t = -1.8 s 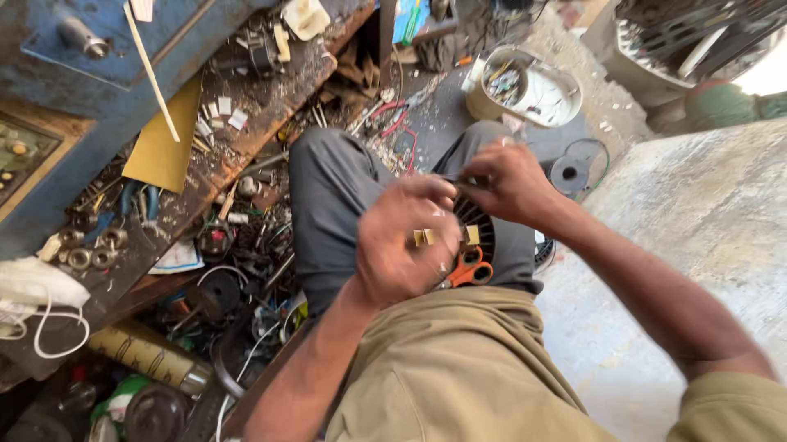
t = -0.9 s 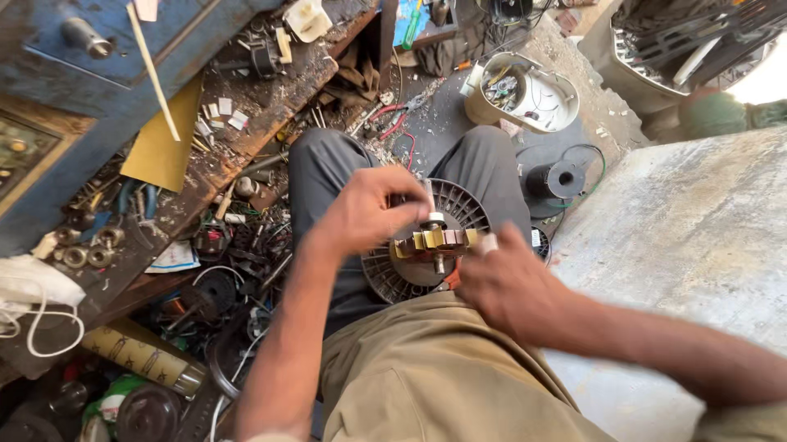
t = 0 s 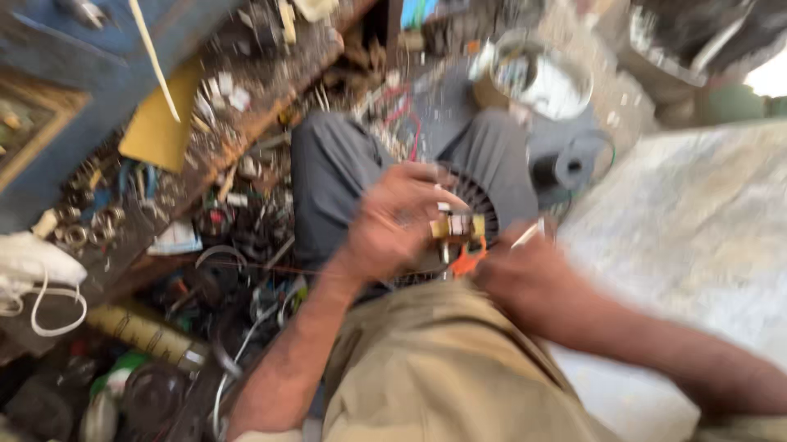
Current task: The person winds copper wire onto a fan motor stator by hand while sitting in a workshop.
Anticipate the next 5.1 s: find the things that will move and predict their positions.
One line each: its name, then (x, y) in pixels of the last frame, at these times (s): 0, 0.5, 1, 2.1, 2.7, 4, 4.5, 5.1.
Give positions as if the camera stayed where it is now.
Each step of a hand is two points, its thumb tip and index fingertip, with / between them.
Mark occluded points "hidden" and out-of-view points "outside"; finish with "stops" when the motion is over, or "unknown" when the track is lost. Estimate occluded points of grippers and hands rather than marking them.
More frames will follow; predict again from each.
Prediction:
fan motor stator with shaft and yellow insulation: (445, 227) (439, 231) (441, 234) (443, 250) (443, 246) (450, 244) (448, 255) (441, 243)
thin copper wire: (430, 275) (451, 176) (473, 236) (408, 212) (343, 222) (344, 226) (356, 221) (446, 173)
left hand: (435, 222)/(442, 211) (451, 201)/(445, 192) (448, 268)/(449, 254) (428, 268)/(428, 219) (429, 262)/(428, 243) (437, 270)/(426, 254) (439, 271)/(443, 257) (448, 197)/(439, 189)
right hand: (498, 285)/(492, 272) (470, 210)/(473, 202) (488, 247)/(481, 237) (453, 263)/(455, 237) (461, 254)/(470, 239) (487, 246)/(465, 221) (472, 247)/(466, 240) (461, 171)/(469, 167)

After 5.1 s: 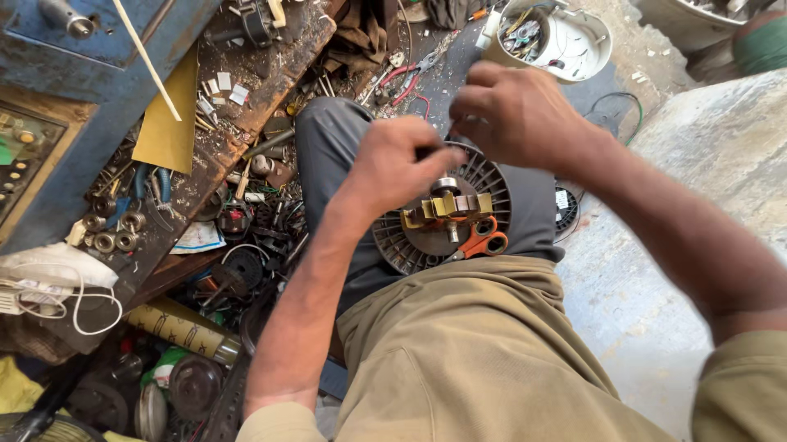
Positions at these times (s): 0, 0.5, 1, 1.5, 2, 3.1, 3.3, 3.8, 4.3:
fan motor stator with shaft and yellow insulation: (448, 207) (450, 200) (450, 211) (443, 211) (441, 201) (446, 209) (446, 206) (440, 195) (426, 221)
thin copper wire: (448, 135) (393, 150) (500, 231) (462, 261) (452, 179) (454, 119) (432, 254) (448, 211) hidden
left hand: (451, 160)/(441, 152) (452, 222)/(456, 214) (449, 212)/(453, 209) (435, 187)/(441, 179) (445, 175)/(440, 167) (460, 170)/(449, 158) (430, 191)/(438, 185) (439, 172)/(440, 165) (358, 221)/(358, 209)
right hand: (462, 132)/(471, 127) (483, 175)/(483, 164) (507, 247)/(498, 239) (493, 260)/(489, 257) (484, 185)/(487, 181) (474, 159)/(478, 151) (487, 250)/(490, 244) (483, 209)/(483, 206) (473, 167)/(469, 157)

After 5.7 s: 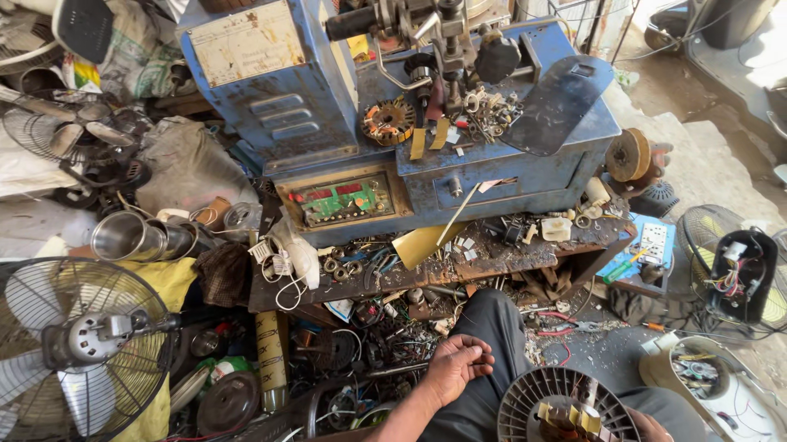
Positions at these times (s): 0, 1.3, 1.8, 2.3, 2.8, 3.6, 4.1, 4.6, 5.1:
fan motor stator with shaft and yellow insulation: (575, 420) outside outside outside outside outside (607, 441) outside outside
thin copper wire: (523, 338) (595, 385) outside outside (644, 399) (642, 404) (650, 382) (573, 371) outside
left hand: (476, 348)/(479, 347) (634, 424)/(636, 412) outside (624, 412)/(630, 409) (635, 438)/(632, 429) (639, 415)/(632, 402) (649, 417)/(640, 404) outside/(641, 439) outside
right hand: (598, 378)/(600, 376) outside/(641, 435) outside outside (652, 411)/(656, 410) outside/(650, 439) (650, 403)/(654, 399) outside/(657, 440) outside

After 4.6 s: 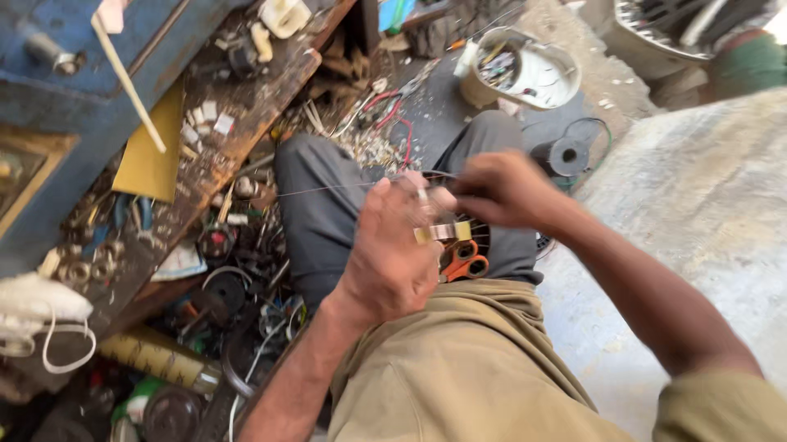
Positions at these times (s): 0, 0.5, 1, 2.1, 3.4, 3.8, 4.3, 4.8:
thin copper wire: (369, 185) (485, 242) (443, 275) (430, 221) (427, 273) (439, 133) (440, 166) (447, 186)
left hand: (439, 251)/(440, 236) (439, 251)/(443, 235) (427, 206)/(432, 195) (428, 201)/(426, 189) (429, 211)/(434, 200) (451, 192)/(440, 180) (455, 213)/(449, 196) (446, 250)/(441, 237)
right hand: (463, 202)/(466, 193) (495, 260)/(484, 250) (479, 273)/(471, 268) (464, 227)/(460, 223) (479, 273)/(468, 269) (452, 166)/(453, 162) (452, 165)/(455, 158) (466, 201)/(466, 193)

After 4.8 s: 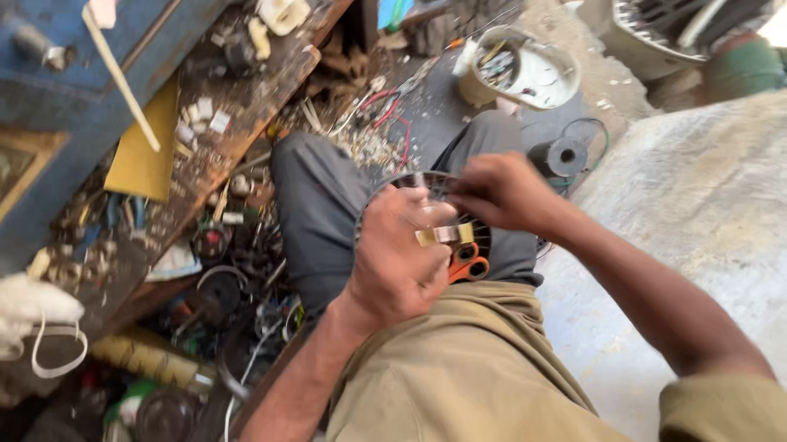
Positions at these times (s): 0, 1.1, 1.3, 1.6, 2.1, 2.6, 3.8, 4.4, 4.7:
thin copper wire: (443, 190) (412, 192) (434, 151) (477, 288) (444, 295) (434, 204) (436, 263) (415, 281) (437, 162)
left hand: (442, 254)/(438, 242) (443, 271)/(455, 254) (447, 210)/(440, 201) (427, 250)/(439, 239) (421, 220)/(423, 207) (432, 196)/(430, 187) (421, 203)/(426, 197) (428, 217)/(429, 202) (449, 212)/(440, 203)
right hand: (461, 205)/(462, 197) (489, 230)/(484, 221) (452, 171)/(455, 168) (502, 288)/(495, 276) (471, 293)/(461, 291) (463, 208)/(458, 206) (466, 263)/(456, 257) (469, 277)/(467, 274) (449, 163)/(450, 158)

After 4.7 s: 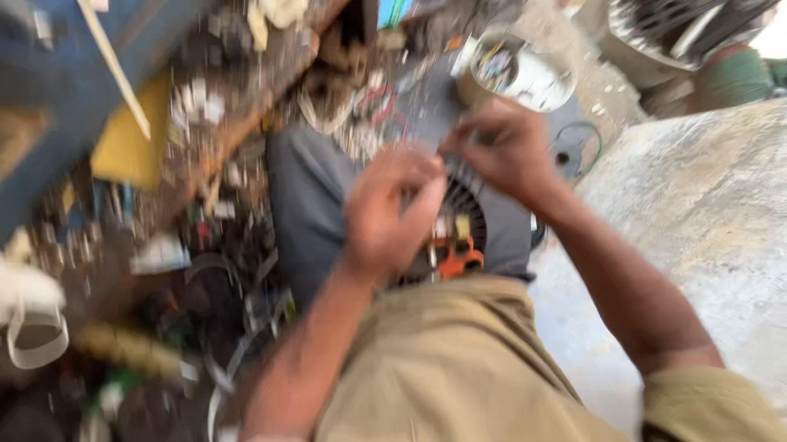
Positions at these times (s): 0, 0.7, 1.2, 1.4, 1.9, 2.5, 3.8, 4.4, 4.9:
thin copper wire: (440, 152) (473, 148) (474, 149) (471, 145) (454, 168) (452, 178) (450, 143) (445, 130) (433, 168)
left hand: (451, 199)/(442, 191) (471, 183)/(453, 167) (445, 191)/(443, 182) (455, 262)/(464, 251) (451, 262)/(453, 240) (445, 238)/(455, 227) (449, 198)/(443, 183) (445, 186)/(439, 177) (433, 220)/(434, 210)
right hand: (451, 153)/(453, 149) (489, 143)/(505, 134) (505, 148)/(523, 145) (511, 174)/(527, 163) (456, 166)/(461, 156) (470, 183)/(475, 176) (459, 170)/(458, 162) (452, 153)/(452, 148) (449, 171)/(451, 163)

